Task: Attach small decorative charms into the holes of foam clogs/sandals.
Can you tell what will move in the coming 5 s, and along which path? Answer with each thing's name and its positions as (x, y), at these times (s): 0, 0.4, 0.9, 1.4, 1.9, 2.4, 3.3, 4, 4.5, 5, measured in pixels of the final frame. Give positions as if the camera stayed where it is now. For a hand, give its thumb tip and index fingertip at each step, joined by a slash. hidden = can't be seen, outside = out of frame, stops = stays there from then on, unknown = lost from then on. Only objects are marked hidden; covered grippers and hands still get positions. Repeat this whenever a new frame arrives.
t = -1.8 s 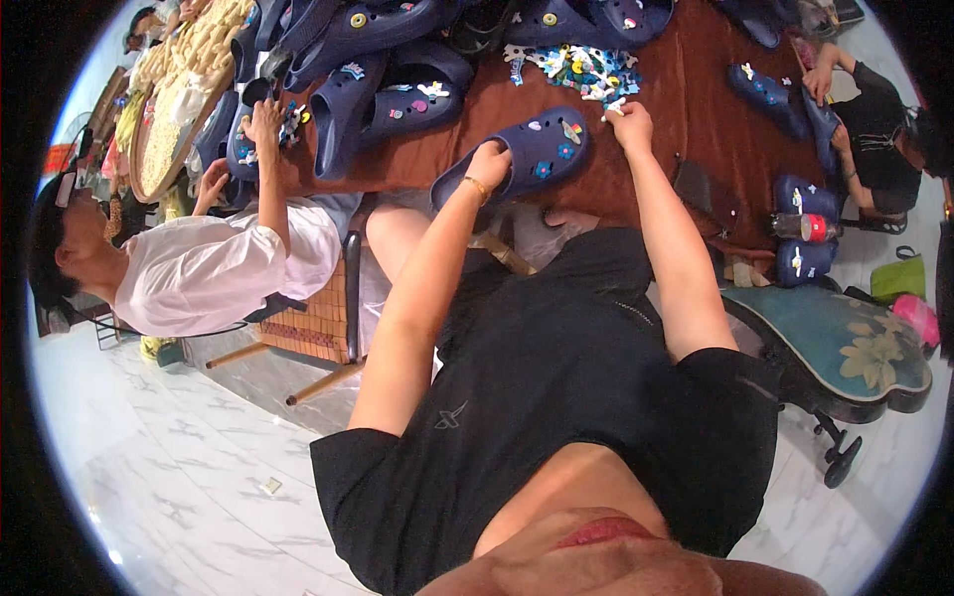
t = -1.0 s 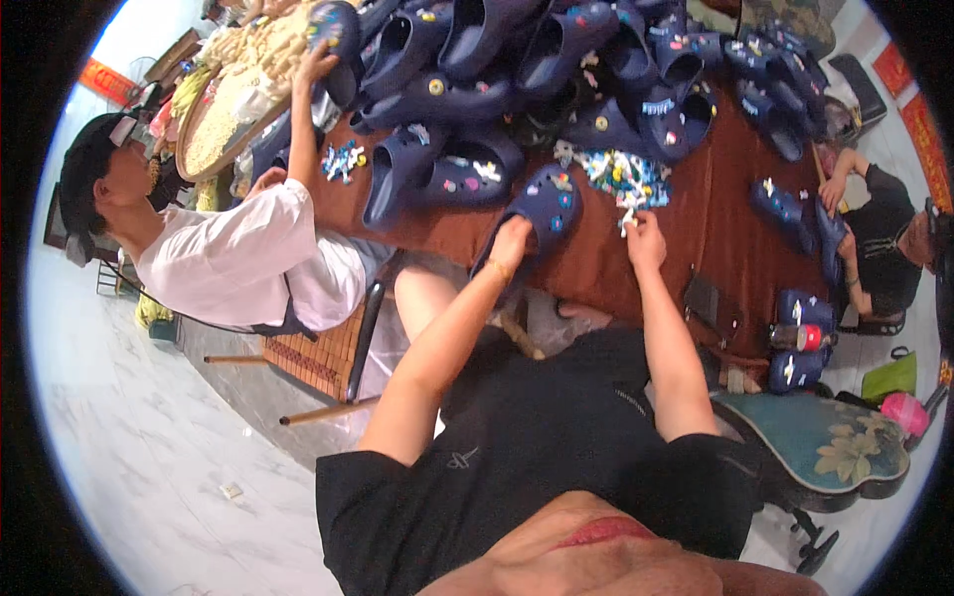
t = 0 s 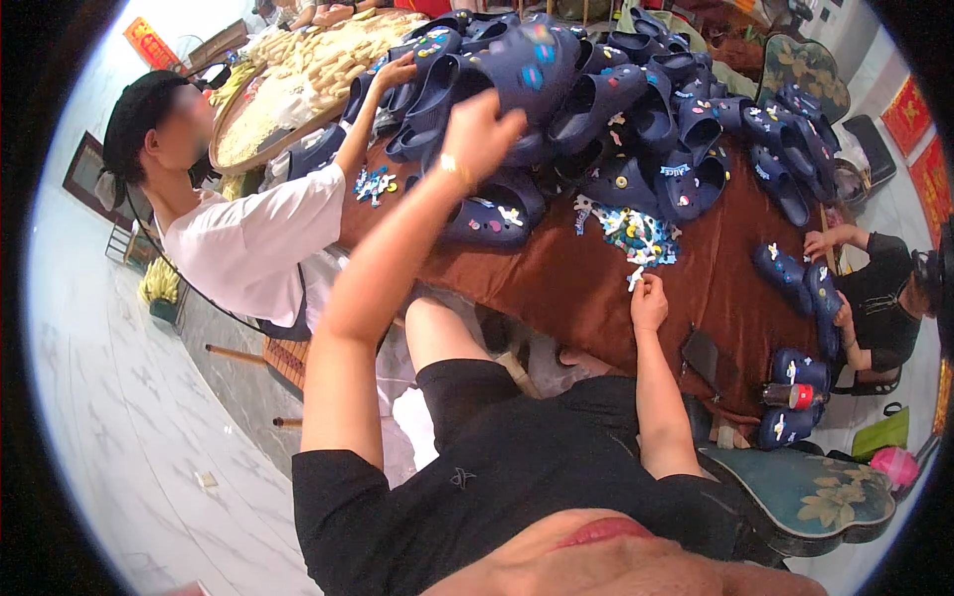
navy clog with yellow and green charms: (711, 176) (711, 176) (711, 176) (711, 176) (711, 176) (711, 176) (711, 176) (711, 176) (710, 175) (745, 209)
left hand: (526, 118)/(515, 108) (584, 148)/(588, 126) (600, 534)/(645, 527) (518, 580)/(578, 568) (486, 360)/(495, 333) (529, 386)/(538, 363) (516, 386)/(526, 363) (510, 397)/(516, 377) (502, 380)/(506, 363) (522, 367)/(527, 349)
right hand: (641, 283)/(648, 278) (642, 282)/(647, 280) (640, 285)/(645, 282) (642, 277)/(650, 274) (643, 277)/(650, 272) (770, 329)/(783, 327) (804, 360)/(821, 372) (709, 219)/(718, 227) (697, 209)/(697, 223) (732, 269)/(728, 273)

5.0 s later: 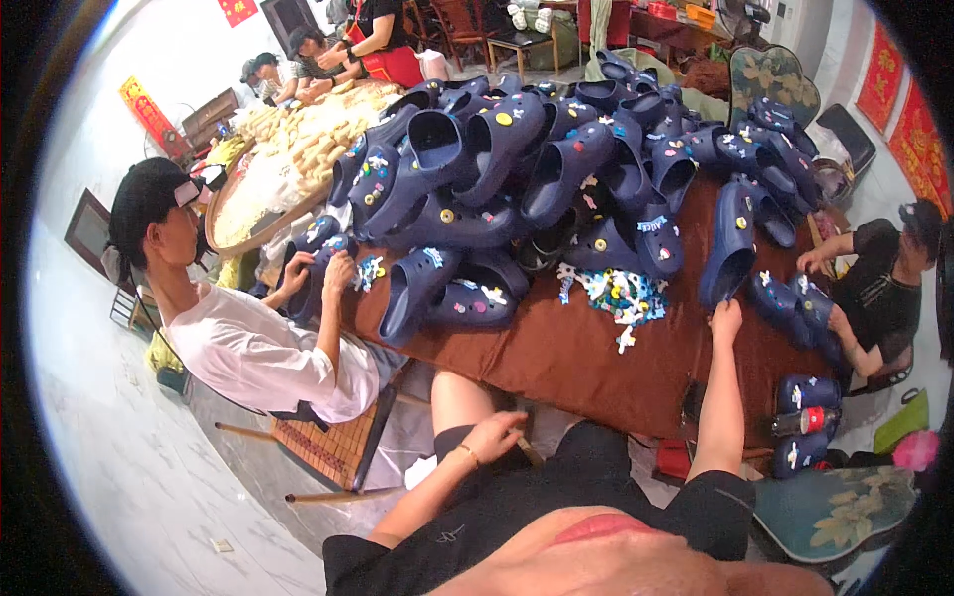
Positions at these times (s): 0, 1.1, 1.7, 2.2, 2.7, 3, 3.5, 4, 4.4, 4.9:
navy clog with yellow and green charms: (730, 243) (556, 346) (552, 347) (546, 348) (551, 349) (547, 351) (541, 340) (551, 346) stops
left hand: (523, 434)/(527, 416) (540, 370)/(533, 332) (546, 363)/(540, 356) (558, 345)/(550, 353) (567, 348)/(560, 347) (564, 350)/(554, 354) (565, 345)/(562, 350) (576, 356)/(573, 354) (580, 361)/(582, 346) (583, 359)/(585, 345)
right hand: (727, 303)/(723, 308) (625, 337)/(632, 320) (636, 333)/(642, 317) (608, 321)/(609, 310) (664, 313)/(666, 308) (647, 314)/(653, 307) (602, 314)/(606, 309) (583, 327)/(589, 325) (588, 330)/(599, 329) (589, 327)/(604, 312)

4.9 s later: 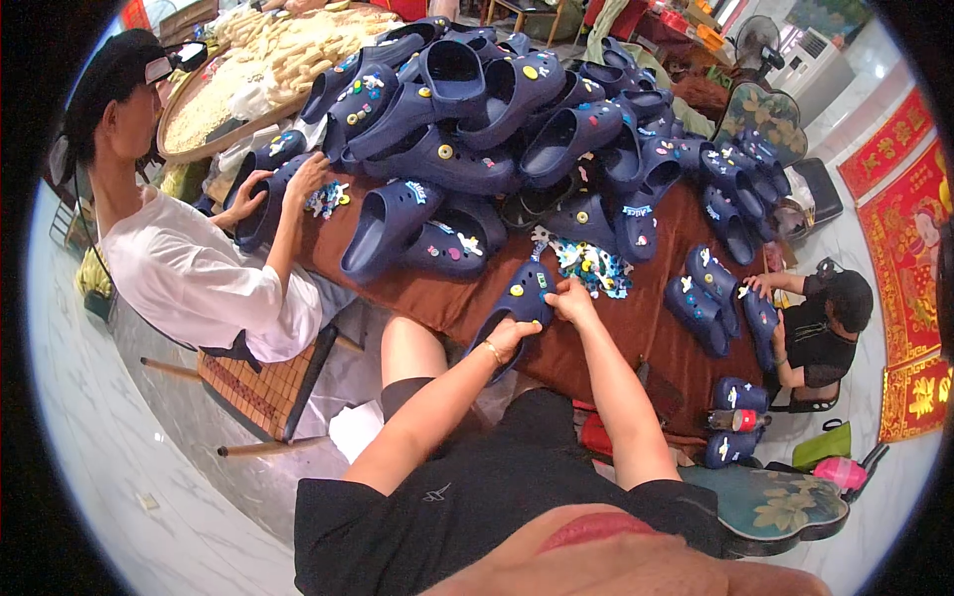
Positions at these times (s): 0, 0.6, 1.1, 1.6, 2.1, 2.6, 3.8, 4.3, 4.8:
navy clog with yellow and green charms: (517, 310) (510, 311) (509, 312) (511, 313) (529, 289) (638, 268) (695, 353) stops
navy clog with small red and blue charms: (571, 142) (571, 142) (571, 142) (571, 142) (571, 142) (571, 142) (571, 142) (563, 140) (543, 246)
small round blue charm: (550, 298) hidden hidden hidden (548, 254) (680, 255) hidden hidden hidden
left hand: (539, 329)/(539, 316) (537, 327)/(539, 322) (533, 327)/(535, 319) (532, 322)/(533, 321) (545, 286)/(551, 283) (545, 332)/(545, 297) (483, 312)/(486, 301) (485, 314)/(485, 304) (485, 302)/(484, 292)
right hand: (545, 299)/(560, 286) (540, 295)/(547, 291) (534, 302)/(550, 301) (536, 305)/(554, 301) (516, 374)/(531, 351) (597, 328)/(605, 311) (568, 216)/(593, 207) (547, 160)/(586, 156) (548, 286)/(571, 255)

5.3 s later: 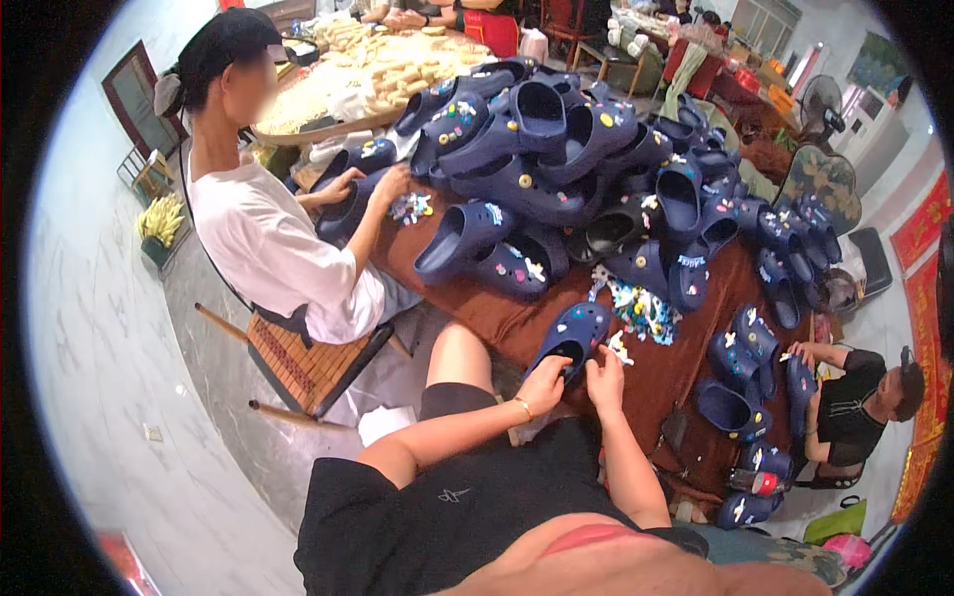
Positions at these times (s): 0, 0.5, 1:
right hand: (590, 363)/(601, 348) (593, 343)/(587, 326) (599, 347)/(600, 340)

